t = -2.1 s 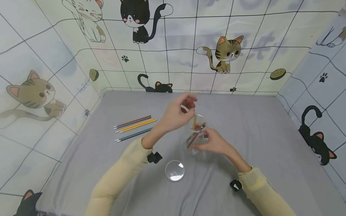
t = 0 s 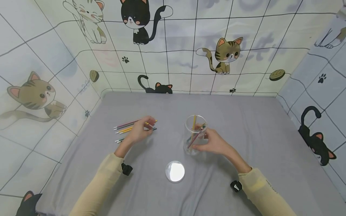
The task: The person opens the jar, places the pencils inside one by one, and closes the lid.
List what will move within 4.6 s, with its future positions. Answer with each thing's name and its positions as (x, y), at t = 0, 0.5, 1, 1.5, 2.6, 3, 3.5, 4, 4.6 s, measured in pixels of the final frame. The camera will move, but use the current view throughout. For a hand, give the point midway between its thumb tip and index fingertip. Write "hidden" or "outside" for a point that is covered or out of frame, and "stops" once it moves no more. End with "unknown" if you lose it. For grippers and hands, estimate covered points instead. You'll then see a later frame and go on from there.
dark blue pencil: (137, 136) (137, 136) (137, 136) (137, 136) (136, 136) (139, 133) (155, 121) (167, 112) (182, 104)
left hand: (156, 126) (155, 127) (155, 127) (155, 128) (155, 130) (157, 126) (172, 115) (182, 105) (198, 96)

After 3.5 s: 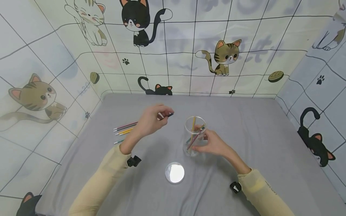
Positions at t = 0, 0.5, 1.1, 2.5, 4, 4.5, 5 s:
dark blue pencil: (155, 122) (166, 113) (181, 104) (210, 108) (194, 137) stops
left hand: (172, 116) (182, 106) (198, 97) (226, 98) (213, 116) (190, 109) (179, 114)

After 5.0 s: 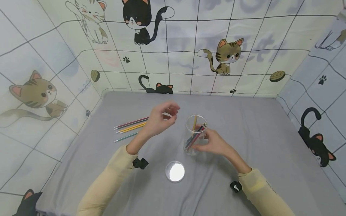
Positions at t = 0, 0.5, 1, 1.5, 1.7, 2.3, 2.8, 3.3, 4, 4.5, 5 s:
teal pencil: (132, 135) (132, 135) (132, 135) (132, 135) (132, 135) (132, 135) (132, 135) (135, 134) (136, 136) (136, 133) (140, 131)
left hand: (180, 114) (170, 119) (163, 121) (159, 124) (157, 125) (154, 126) (152, 126) (152, 127) (152, 127) (153, 125) (157, 121)

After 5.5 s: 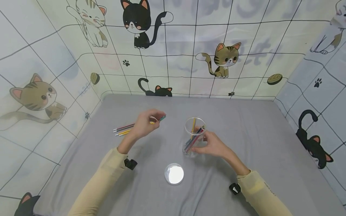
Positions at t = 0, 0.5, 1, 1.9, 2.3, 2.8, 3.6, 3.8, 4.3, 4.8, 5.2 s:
teal pencil: (148, 128) (156, 124) (167, 122) (191, 109) (208, 106) (213, 106) (207, 118) (206, 122) (204, 126) (194, 139) (194, 139)
left hand: (164, 119) (172, 115) (181, 110) (206, 98) (221, 97) (228, 94) (222, 106) (220, 110) (219, 115) (218, 117) (211, 113)

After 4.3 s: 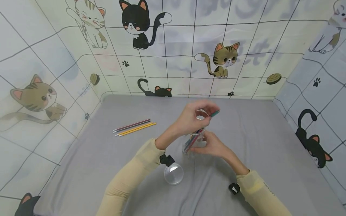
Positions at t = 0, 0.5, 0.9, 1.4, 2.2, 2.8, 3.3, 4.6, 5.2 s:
teal pencil: (203, 125) (193, 139) stops
left hand: (217, 114) (216, 117) (209, 113) (193, 113) (165, 118) (158, 121) (156, 122) (155, 126) (155, 128)

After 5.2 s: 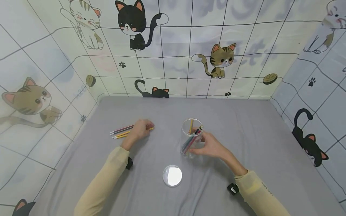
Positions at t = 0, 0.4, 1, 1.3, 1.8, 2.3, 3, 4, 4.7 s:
yellow pencil: (135, 133) (135, 132) (147, 127) (156, 125) (172, 120) (186, 117) (204, 118) (199, 129) hidden
left hand: (153, 129) (153, 126) (164, 120) (171, 117) (189, 113) (205, 112) (221, 112) (214, 120) (211, 126)

